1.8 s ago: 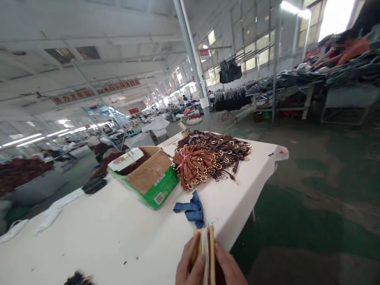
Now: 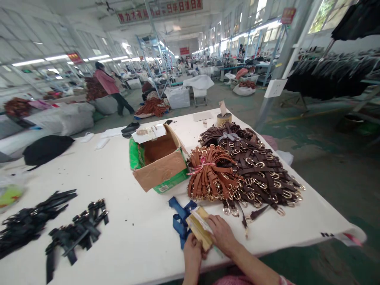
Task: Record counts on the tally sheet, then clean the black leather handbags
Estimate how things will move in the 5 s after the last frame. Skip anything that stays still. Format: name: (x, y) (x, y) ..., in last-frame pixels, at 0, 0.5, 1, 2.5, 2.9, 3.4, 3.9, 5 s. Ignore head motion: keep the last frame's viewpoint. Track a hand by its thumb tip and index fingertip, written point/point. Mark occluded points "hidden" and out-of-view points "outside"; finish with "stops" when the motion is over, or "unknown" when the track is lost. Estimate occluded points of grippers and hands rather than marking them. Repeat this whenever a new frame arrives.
small tally notebook with yellow cover: (201, 226) (201, 220) (201, 222) (191, 234) (194, 235) (195, 233) (196, 232) (197, 238)
thin green pen: (210, 246) (209, 254) (209, 254) hidden (219, 231) (230, 223) (230, 218) hidden
left hand: (200, 239)/(199, 234) (199, 227)/(201, 224) (196, 228)/(193, 220) (195, 242)/(188, 229) (217, 248)/(217, 225) (218, 250)/(219, 226) (221, 240)/(221, 220) (221, 255)/(222, 234)
right hand: (210, 230)/(204, 220) (212, 224)/(215, 228) (220, 221)/(219, 218) (196, 232)/(200, 232) (212, 216)/(210, 210) (229, 223)/(224, 208) (222, 210)/(224, 207) unknown

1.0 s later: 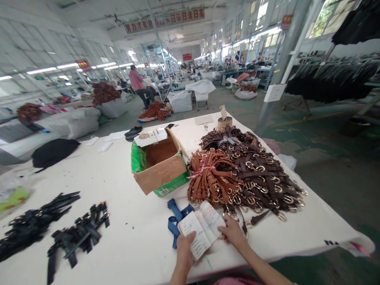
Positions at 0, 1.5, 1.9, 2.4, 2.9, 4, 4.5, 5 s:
small tally notebook with yellow cover: (201, 228) (191, 240) (194, 241) (195, 239) (196, 238) (197, 244) stops
thin green pen: (208, 262) hidden (218, 237) (229, 230) (230, 224) hidden hidden (232, 266)
left hand: (196, 233)/(193, 226) (194, 249)/(187, 235) (217, 256)/(217, 232) (218, 258)/(219, 233) (221, 247)/(221, 226) (221, 263)/(222, 241) (221, 263)/(222, 242) (223, 263)/(223, 245)
right hand: (220, 227)/(219, 224) (196, 238)/(200, 238) (212, 222)/(210, 216) (229, 229)/(224, 214) (222, 216)/(224, 212) unknown

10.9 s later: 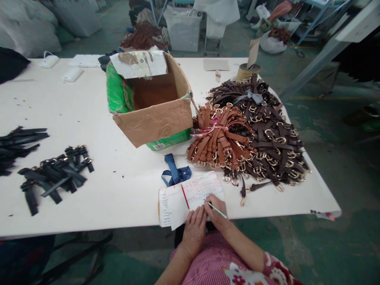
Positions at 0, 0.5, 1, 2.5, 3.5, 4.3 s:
thin green pen: (217, 210) (217, 210) (217, 209) (223, 219) (206, 213) hidden
left hand: (204, 223)/(207, 211) (204, 224)/(207, 211) (205, 224)/(207, 211) (206, 225)/(208, 211) (205, 230)/(209, 213) (191, 232)/(194, 217)
right hand: (206, 203)/(206, 205) (206, 203)/(207, 206) (206, 202)/(207, 205) (209, 209)/(208, 211) (208, 209)/(204, 195) (198, 205)/(187, 191)

